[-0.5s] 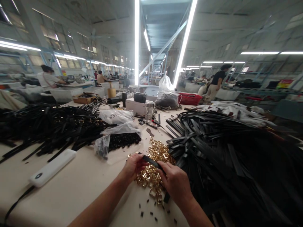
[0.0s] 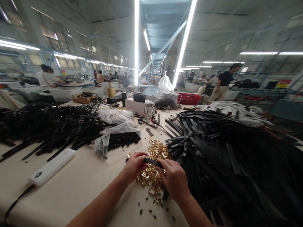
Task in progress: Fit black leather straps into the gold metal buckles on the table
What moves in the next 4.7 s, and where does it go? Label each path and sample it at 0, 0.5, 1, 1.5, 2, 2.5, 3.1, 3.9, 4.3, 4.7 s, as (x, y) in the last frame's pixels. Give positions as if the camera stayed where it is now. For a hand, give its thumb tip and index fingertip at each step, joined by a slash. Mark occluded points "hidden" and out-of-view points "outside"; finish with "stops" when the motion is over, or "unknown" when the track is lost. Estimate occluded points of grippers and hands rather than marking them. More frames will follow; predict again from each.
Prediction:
black leather strap: (158, 165) (159, 166) (159, 169) (160, 168) (157, 165) (160, 171) (161, 171) (163, 171) (162, 170) (159, 168)
left hand: (146, 156)/(146, 155) (149, 157)/(147, 161) (149, 157)/(149, 155) (148, 156)/(149, 155) (151, 160)/(149, 161) (151, 160)/(149, 160) (151, 160)/(149, 162) (155, 167)/(154, 168) (150, 159)/(150, 168) (155, 164)/(153, 171)
right hand: (159, 166)/(157, 160) (159, 168)/(157, 163) (155, 168)/(153, 163) (156, 167)/(155, 163) (159, 166)/(157, 166) (156, 169)/(156, 168) (155, 170)/(155, 168) (159, 167)/(159, 171) (160, 168)/(160, 171) (156, 169)/(155, 166)

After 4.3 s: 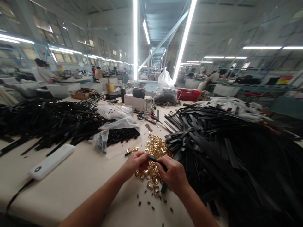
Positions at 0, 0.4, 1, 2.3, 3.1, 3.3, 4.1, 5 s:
small black keeper loop: hidden hidden hidden (148, 150) (153, 158) hidden hidden hidden
left hand: (149, 153)/(149, 162) (153, 158)/(151, 165) (119, 142)/(120, 142) (148, 153)/(146, 151) (152, 154)/(150, 155) (154, 158)/(152, 158) (155, 160)/(154, 160) (153, 158)/(151, 162)
right hand: (159, 162)/(158, 165) (154, 163)/(153, 160) (159, 160)/(160, 164) (160, 160)/(159, 161) (158, 161)/(157, 162) (157, 162)/(157, 164) (155, 163)/(154, 157) (156, 162)/(155, 160)

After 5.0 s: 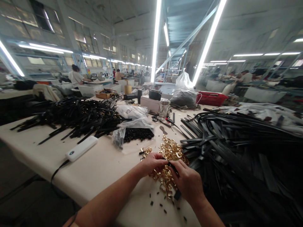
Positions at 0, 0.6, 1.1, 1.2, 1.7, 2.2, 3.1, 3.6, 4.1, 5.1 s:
black leather strap: (174, 168) (180, 166) (180, 164) (180, 165) (182, 165) (182, 164) (179, 166) stops
gold metal buckle: hidden hidden hidden hidden hidden hidden (162, 156) (162, 156) (162, 157) (167, 159)
left hand: (168, 161)/(165, 165) (141, 154)/(142, 152) (148, 146)/(149, 145) (149, 146)/(151, 144) (167, 163)/(169, 159) (171, 169)/(169, 169) (163, 153)/(162, 155) (164, 153)/(161, 156) (162, 152)/(161, 154) (167, 157)/(166, 156)
right hand: (171, 166)/(170, 164) (178, 163)/(178, 164) (179, 162)/(177, 164) (178, 162)/(177, 163) (183, 163)/(180, 165) (182, 163)/(180, 164) (178, 164)/(176, 168) (176, 165)/(175, 166) (173, 166)/(173, 169) (173, 164)/(172, 167)

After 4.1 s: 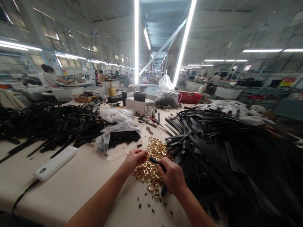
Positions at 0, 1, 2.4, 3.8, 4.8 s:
gold metal buckle: (147, 157) (152, 158) (146, 159) (152, 158) (156, 160)
left hand: (147, 152)/(147, 154) (151, 157)/(151, 155) (148, 162)/(149, 151) (151, 155)/(151, 155) (156, 162)/(156, 161)

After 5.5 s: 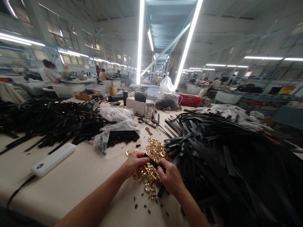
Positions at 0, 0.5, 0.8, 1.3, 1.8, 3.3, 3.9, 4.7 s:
black leather strap: (156, 165) (156, 165) (157, 165) (157, 168) (158, 168) (155, 165) (155, 169) (158, 155)
gold metal buckle: (151, 161) (152, 162) (154, 163) (154, 168) (154, 168) (155, 165) (157, 166) (155, 161)
left hand: (150, 160)/(150, 159) (152, 162)/(152, 159) (153, 163)/(153, 162) (154, 168)/(150, 165) (155, 168)/(151, 166) (153, 166)/(153, 163) (154, 169)/(152, 170) (155, 163)/(155, 165)
right hand: (159, 167)/(156, 169) (159, 167)/(156, 169) (160, 166)/(157, 168) (159, 169)/(156, 172) (157, 169)/(154, 172) (156, 165)/(160, 173) (159, 162)/(157, 159) (155, 162)/(152, 158)

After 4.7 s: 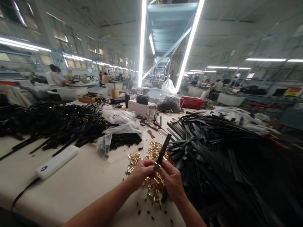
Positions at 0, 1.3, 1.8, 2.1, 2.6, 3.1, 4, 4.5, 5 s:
black leather strap: (160, 159) (161, 159) (159, 160) (157, 160) (156, 164) (155, 167) (156, 163) stops
left hand: (158, 168)/(158, 169) (133, 147)/(134, 146) (151, 160)/(148, 161) (151, 159)/(148, 161) (153, 165)/(152, 161) (153, 169)/(153, 165) (156, 168)/(154, 166) (155, 169)/(157, 171) (154, 163)/(155, 166)
right hand: (158, 167)/(154, 162) (160, 165)/(159, 169) (158, 166)/(157, 169) (157, 167)/(156, 171) (157, 170)/(157, 175) (157, 173)/(157, 177) (156, 168)/(156, 172) (156, 171)/(153, 167) (157, 167)/(155, 170)

